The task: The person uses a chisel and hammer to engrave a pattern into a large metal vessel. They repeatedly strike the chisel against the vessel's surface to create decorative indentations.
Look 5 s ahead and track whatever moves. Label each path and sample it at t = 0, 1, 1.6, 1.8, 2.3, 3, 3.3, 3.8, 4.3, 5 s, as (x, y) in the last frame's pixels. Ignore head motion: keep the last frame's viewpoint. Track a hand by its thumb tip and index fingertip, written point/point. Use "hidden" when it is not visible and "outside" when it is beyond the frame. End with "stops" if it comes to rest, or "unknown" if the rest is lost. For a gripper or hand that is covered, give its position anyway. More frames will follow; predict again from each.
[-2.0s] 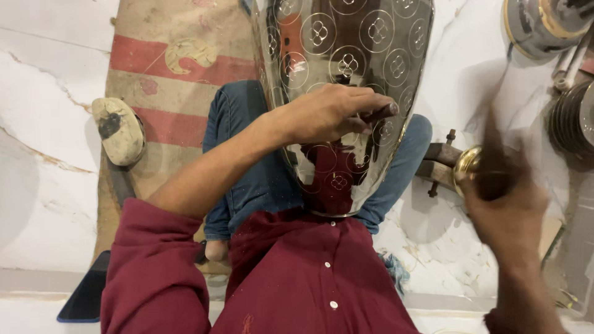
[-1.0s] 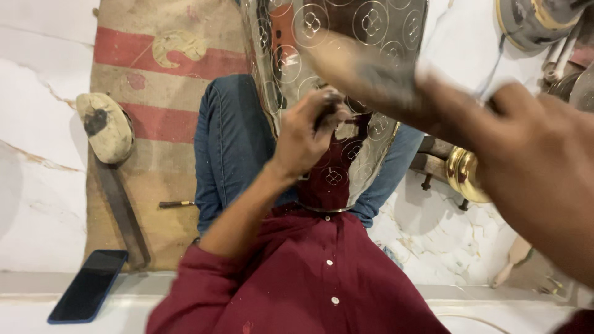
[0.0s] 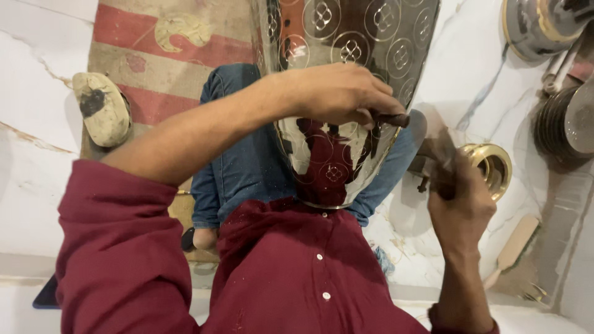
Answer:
long wooden striking stick: (444, 172) (409, 97) (482, 87) (483, 114) (501, 104) (462, 169) (448, 166) (511, 128) (472, 106) (479, 123)
small steel chisel: (385, 118) (311, 126) (307, 109) (313, 128) (337, 104) (389, 105) (376, 96) (377, 107) (328, 107) (316, 125)
left hand: (370, 129)/(408, 113) (329, 110)/(318, 102) (329, 106)/(311, 97) (324, 108)/(307, 92) (357, 100)/(350, 87) (376, 116)/(403, 90) (376, 116)/(395, 83) (367, 123)/(396, 95) (347, 114)/(339, 97) (337, 117)/(320, 107)
right hand: (431, 176)/(453, 156) (422, 110)/(334, 81) (448, 88)/(378, 48) (423, 111)/(341, 75) (479, 106)/(436, 54) (454, 178)/(509, 144) (437, 180)/(454, 132) (459, 171)/(503, 121) (469, 131)/(422, 70) (452, 132)/(378, 92)

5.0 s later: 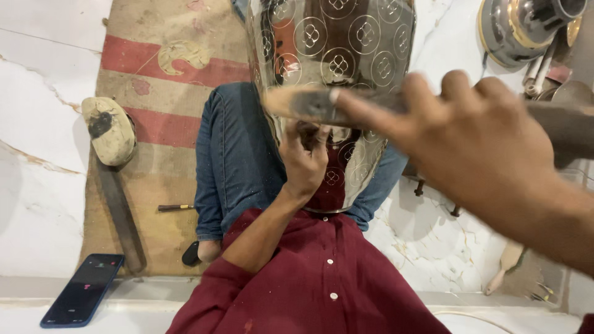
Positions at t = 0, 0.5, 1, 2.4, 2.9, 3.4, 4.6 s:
long wooden striking stick: (445, 119) (421, 110) (452, 104) (425, 172) (453, 133) (447, 95) (476, 108)
small steel chisel: (308, 133) (310, 127) (332, 110) (366, 112) (348, 104) (305, 118) (317, 128)
left hand: (327, 124)/(311, 116) (328, 120)/(311, 106) (348, 118)/(343, 101) (354, 127)/(382, 104) (349, 121)/(360, 100) (323, 116)/(313, 108) (331, 116)/(316, 104)
right hand: (425, 129)/(357, 97) (392, 110)/(338, 53) (459, 124)/(413, 77) (414, 176)/(434, 149) (441, 146)/(442, 110) (401, 105)/(333, 70) (425, 111)/(355, 75)

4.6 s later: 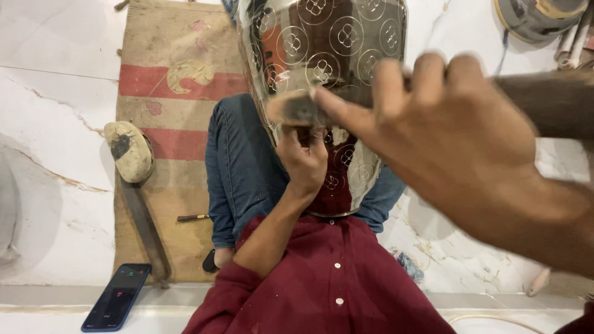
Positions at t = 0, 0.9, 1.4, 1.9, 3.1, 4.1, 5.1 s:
long wooden striking stick: (450, 104) (472, 101) (446, 172) (415, 189) (399, 189) (398, 189) (386, 185)
small steel chisel: (304, 135) (347, 107) (373, 126) (177, 149) (2, 236) hidden hidden
blue smartphone: (117, 297) (117, 297) (117, 297) (117, 297) (39, 226) (85, 281) (125, 288)
left hand: (318, 122)/(301, 111) (352, 123)/(357, 98) (362, 140)/(384, 122) (194, 143)/(187, 132) (33, 248)/(5, 198) (111, 295)/(79, 282) (137, 201)/(121, 207)
right hand: (398, 112)/(315, 82) (468, 134)/(463, 94) (432, 179)/(460, 150) (402, 197)/(430, 161) (380, 198)/(405, 159) (381, 197)/(406, 158) (370, 198)/(403, 163)

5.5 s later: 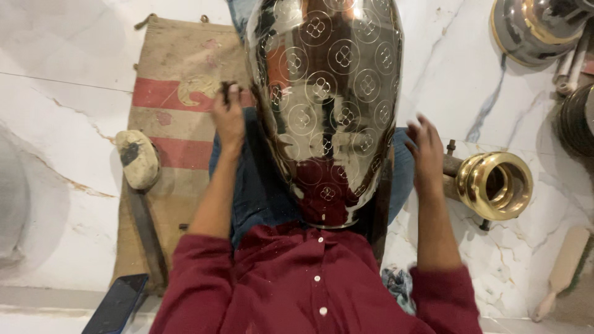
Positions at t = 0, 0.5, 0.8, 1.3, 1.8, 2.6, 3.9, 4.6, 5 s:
long wooden striking stick: (381, 212) (381, 212) (381, 212) (381, 212) (380, 211) (432, 196) (448, 174) (403, 203) (457, 184)
small steel chisel: (226, 95) (237, 81) (231, 63) (231, 75) (254, 116) (373, 159) (354, 154) (381, 157) (381, 157)
large engraved metal vase: (325, 100) (330, 79) (334, 71) (333, 77) (334, 102) stops
left hand: (233, 63)/(237, 60) (232, 51)/(241, 47) (219, 47)/(231, 37) (235, 52)/(235, 43) (273, 116)/(266, 102) (364, 175)/(390, 153) (358, 165)/(365, 148) (367, 169)/(399, 151) (367, 170)/(394, 154)
right hand: (424, 110)/(417, 101) (394, 57)/(376, 50) (367, 47)/(348, 48) (381, 56)/(365, 62) (373, 218)/(396, 204) (431, 209)/(449, 174) (450, 189)/(460, 139) (406, 220)/(427, 183) (424, 209)/(458, 184)

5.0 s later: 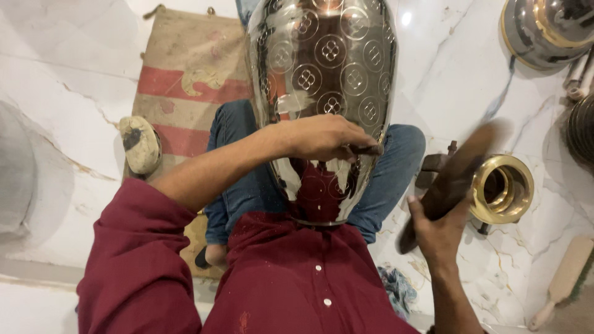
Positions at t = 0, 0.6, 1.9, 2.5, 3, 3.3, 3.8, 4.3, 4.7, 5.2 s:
long wooden striking stick: (450, 184) (454, 158) (473, 146) (453, 159) (432, 193) (416, 191) (437, 193) (450, 168) (463, 187) (399, 138)
small steel chisel: (366, 148) (326, 138) (308, 158) (351, 137) (355, 143) (354, 144) (354, 151) (312, 153) (302, 177) (308, 159)
left hand: (352, 161)/(379, 146) (332, 146)/(332, 125) (322, 147)/(311, 133) (354, 151)/(363, 129) (355, 158)/(368, 138) (348, 162)/(366, 139) (345, 164)/(366, 142) (327, 158)/(320, 148) (310, 163)/(302, 150) (325, 156)/(315, 145)
right hand: (410, 205)/(445, 180) (435, 166)/(433, 124) (392, 146)/(343, 111) (440, 182)/(443, 130) (421, 204)/(442, 164) (408, 203)/(423, 162) (422, 197)/(439, 164) (421, 173)/(391, 118) (402, 172)/(339, 146) (413, 148)/(373, 105)

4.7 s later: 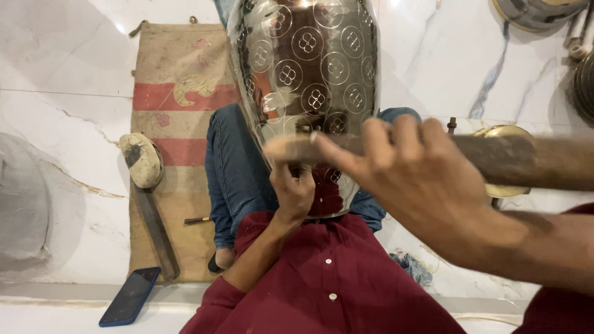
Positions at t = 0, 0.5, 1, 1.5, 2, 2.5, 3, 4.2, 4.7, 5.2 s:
long wooden striking stick: (441, 158) (375, 117) (449, 131) (433, 169) (430, 186) (408, 185) (422, 173) (339, 145) (414, 124) (446, 116)
small steel chisel: (295, 170) (298, 152) (314, 144) (355, 148) (361, 157) (350, 130) (350, 144) hidden (291, 153) (301, 159)
left hand: (302, 155)/(292, 144) (315, 146)/(303, 137) (327, 144)/(320, 132) (345, 161)/(369, 140) (348, 171)/(370, 158) (345, 143)/(361, 113) (340, 157)/(365, 138) (297, 160)/(288, 148) (306, 148)/(290, 140) (313, 146)/(298, 132)
right hand: (386, 152)/(320, 133) (397, 126)/(350, 88) (426, 138)/(382, 100) (417, 180)/(454, 151) (404, 196)/(430, 180) (394, 198)/(424, 167) (409, 180)/(441, 164) (347, 146)/(274, 131) (390, 130)/(346, 98) (377, 134)/(315, 106)

